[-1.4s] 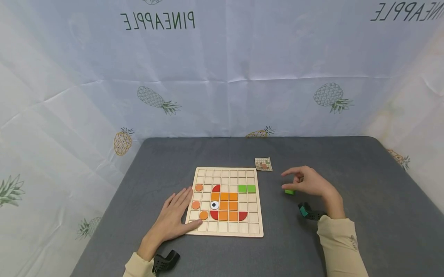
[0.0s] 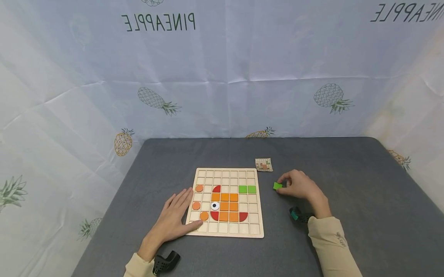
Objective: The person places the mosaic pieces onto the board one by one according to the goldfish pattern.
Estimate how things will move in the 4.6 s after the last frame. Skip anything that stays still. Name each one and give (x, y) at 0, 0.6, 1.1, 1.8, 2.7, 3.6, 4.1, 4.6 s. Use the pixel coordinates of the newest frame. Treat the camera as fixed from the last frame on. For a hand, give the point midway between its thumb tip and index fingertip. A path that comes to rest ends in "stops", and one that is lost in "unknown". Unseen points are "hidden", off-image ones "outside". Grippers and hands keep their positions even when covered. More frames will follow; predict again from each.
green square mosaic tile: (277, 186) (270, 187) (269, 187) (261, 181) (244, 181) stops
right hand: (279, 190) (270, 190) (270, 191) (261, 185) (242, 184) stops

